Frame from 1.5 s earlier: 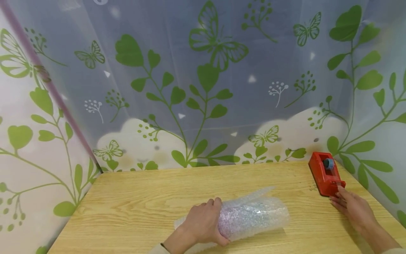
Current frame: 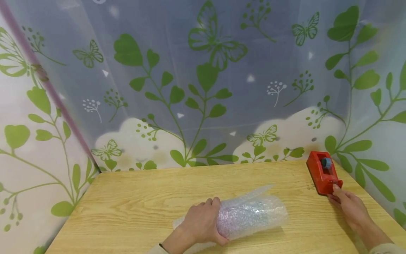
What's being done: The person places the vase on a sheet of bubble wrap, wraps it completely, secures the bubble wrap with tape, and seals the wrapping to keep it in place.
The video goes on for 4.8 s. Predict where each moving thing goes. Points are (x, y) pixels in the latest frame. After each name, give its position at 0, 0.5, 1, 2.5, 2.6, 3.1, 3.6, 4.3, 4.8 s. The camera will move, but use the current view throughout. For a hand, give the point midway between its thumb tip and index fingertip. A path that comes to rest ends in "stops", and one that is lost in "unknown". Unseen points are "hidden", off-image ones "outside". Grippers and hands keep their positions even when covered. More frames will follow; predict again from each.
piece of clear tape: hidden hidden (335, 192) (264, 188) (258, 188) (233, 203) (227, 210) stops
left hand: (222, 221) (221, 221) (221, 221) (221, 222) (221, 222) (221, 221) (221, 222) (223, 213) (227, 212)
right hand: (324, 186) (324, 185) (323, 189) (264, 184) (258, 186) (234, 197) (228, 204) (227, 207) (228, 208)

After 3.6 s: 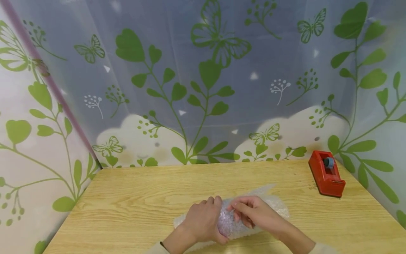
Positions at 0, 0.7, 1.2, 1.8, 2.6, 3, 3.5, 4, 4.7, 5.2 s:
left hand: (221, 220) (224, 212) (228, 210) (230, 214) (231, 214) (230, 214) (231, 215) (226, 215) stops
right hand: (229, 202) (228, 206) (229, 206) (231, 206) (239, 213) (243, 207) (231, 186) (229, 196) (229, 203) (230, 205)

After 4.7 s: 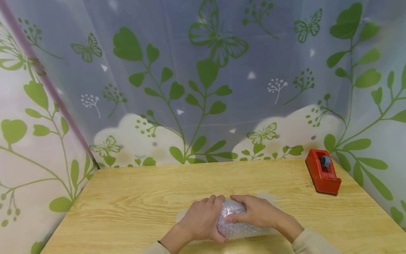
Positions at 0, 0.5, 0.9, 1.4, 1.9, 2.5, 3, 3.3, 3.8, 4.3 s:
left hand: (224, 214) (224, 214) (225, 214) (224, 214) (227, 213) (231, 206) (223, 192) (227, 192) (227, 197) (224, 199)
right hand: (227, 201) (228, 203) (228, 199) (228, 197) (229, 193) (236, 193) (239, 196) (240, 219) (242, 234) (239, 228)

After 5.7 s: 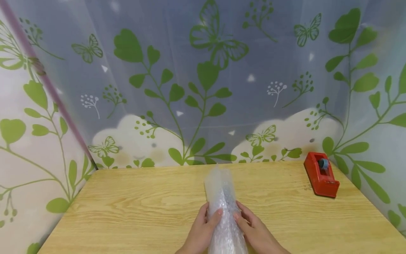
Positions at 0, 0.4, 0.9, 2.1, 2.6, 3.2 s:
bubble-wrapped vase: (224, 215) (224, 212) (222, 205) (222, 197) stops
left hand: (215, 200) (214, 195) (213, 184) (213, 175) stops
right hand: (233, 203) (232, 197) (229, 186) (229, 179) stops

